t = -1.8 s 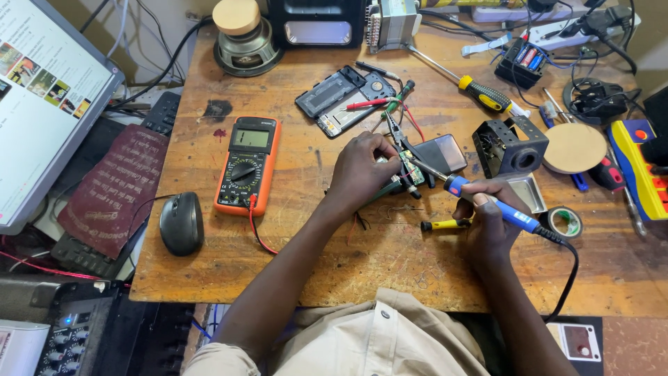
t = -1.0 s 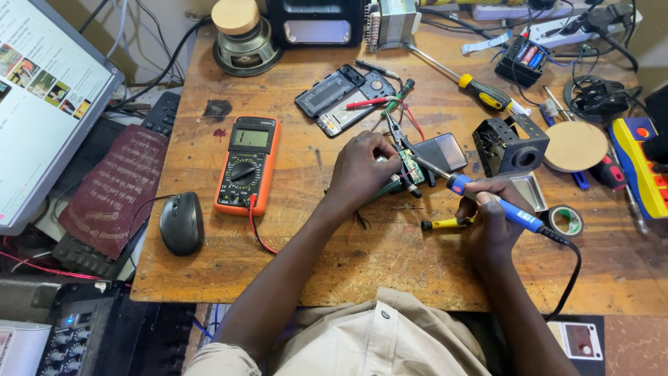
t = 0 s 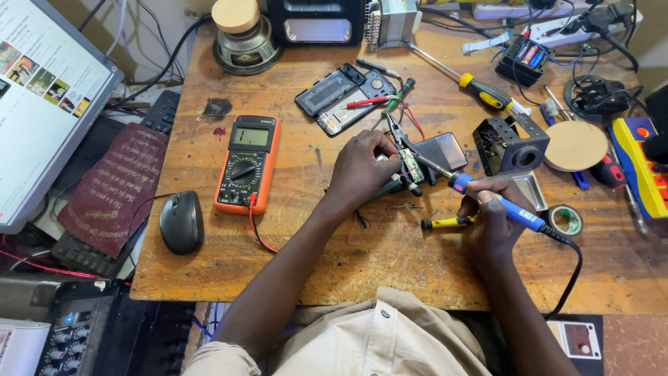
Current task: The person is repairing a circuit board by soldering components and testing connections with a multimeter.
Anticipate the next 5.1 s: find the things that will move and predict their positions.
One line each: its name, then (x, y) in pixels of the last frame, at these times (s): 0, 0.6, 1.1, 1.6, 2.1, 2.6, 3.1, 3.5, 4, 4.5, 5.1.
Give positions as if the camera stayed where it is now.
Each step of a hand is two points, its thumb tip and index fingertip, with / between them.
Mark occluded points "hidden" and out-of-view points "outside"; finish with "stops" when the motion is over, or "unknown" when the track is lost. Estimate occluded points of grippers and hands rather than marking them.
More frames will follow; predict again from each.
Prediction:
blue soldering iron: (495, 201) (498, 201) (477, 176) (451, 170) (445, 163) (447, 154) (455, 164) (459, 166) (439, 145) stops
small green circuit board: (411, 165) (411, 165) (414, 164) (415, 163) (412, 152) (406, 152) (406, 165) (419, 162) (419, 161) (419, 159) (413, 163)
long green board with white edge: (384, 188) (384, 188) (384, 188) (384, 188) (337, 192) (335, 194) (381, 177) (386, 178) (372, 177) (382, 172) (345, 170)
left hand: (398, 161)/(394, 160) (399, 157)/(393, 154) (407, 174)/(402, 168) (412, 174)/(408, 170) (409, 177)/(402, 175) (403, 181)/(398, 169) (385, 197)/(382, 158) (395, 193)/(396, 162) (407, 185)/(402, 159) (399, 190)/(398, 153) (403, 184)/(406, 161)
right hand: (480, 197)/(469, 188) (486, 193)/(474, 186) (446, 181)/(466, 157) (412, 190)/(444, 150) (421, 178)/(434, 148) (427, 166)/(438, 140) (433, 178)/(447, 148) (434, 180)/(450, 150) (427, 179)/(430, 129) (423, 175)/(431, 125) (415, 179)/(426, 133)

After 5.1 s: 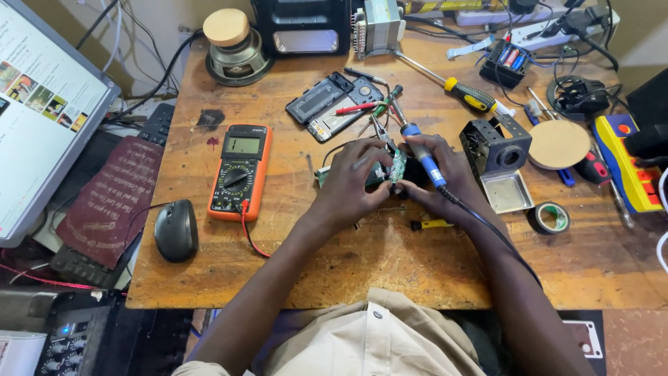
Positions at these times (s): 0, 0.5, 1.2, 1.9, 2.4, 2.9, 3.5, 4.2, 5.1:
blue soldering iron: (421, 149) (423, 150) (422, 151) (417, 152) (441, 164) (461, 220) (457, 218) (453, 219) (412, 151)
small green circuit board: (398, 166) (400, 165) (397, 168) (387, 166) (387, 165) (388, 164) (387, 162) (387, 163) (384, 157)
long green board with white edge: (332, 175) (329, 177) (327, 179) (318, 179) (313, 178) stops
left hand: (389, 187)/(391, 165) (390, 179)/(388, 174) (381, 175)/(390, 170) (375, 177)/(377, 175) (371, 176)/(374, 176) (372, 175)/(375, 177) (371, 175)/(375, 177) (372, 176)/(376, 179) (371, 177)/(368, 173)
right hand: (400, 182)/(408, 137) (403, 180)/(412, 137) (401, 180)/(412, 139) (393, 185)/(406, 140) (419, 163)/(426, 149) (446, 213)/(443, 212) (443, 211)/(437, 212) (438, 211)/(434, 212) (402, 180)/(400, 137)

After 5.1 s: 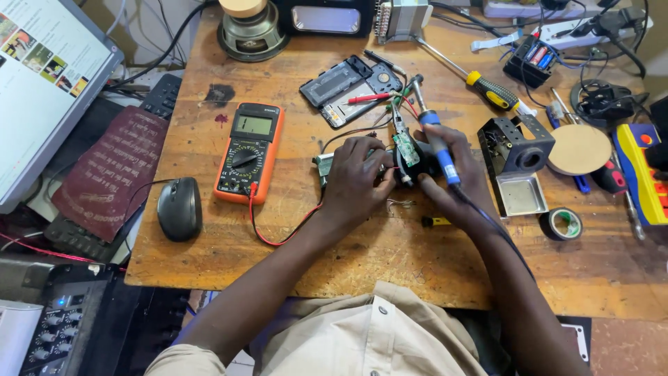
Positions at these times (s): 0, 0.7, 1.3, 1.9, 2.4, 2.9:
blue soldering iron: (438, 144) (431, 144) (448, 159) (449, 163) (445, 161) (434, 167)
small green circuit board: (406, 148) (405, 149) (412, 162) (410, 160) (405, 156) (402, 157)
black-handled pliers: (400, 128) (395, 132) (402, 154) (401, 153) (389, 142) (389, 142)
left hand: (388, 168)/(387, 164) (387, 172)/(386, 165) (399, 154)/(415, 146) (397, 152)/(412, 141) (390, 175)/(386, 168) (391, 172)/(387, 168)
right hand: (424, 174)/(427, 129) (401, 174)/(424, 128) (423, 186)/(445, 140) (424, 195)/(445, 147) (420, 173)/(439, 149) (413, 170)/(430, 154)

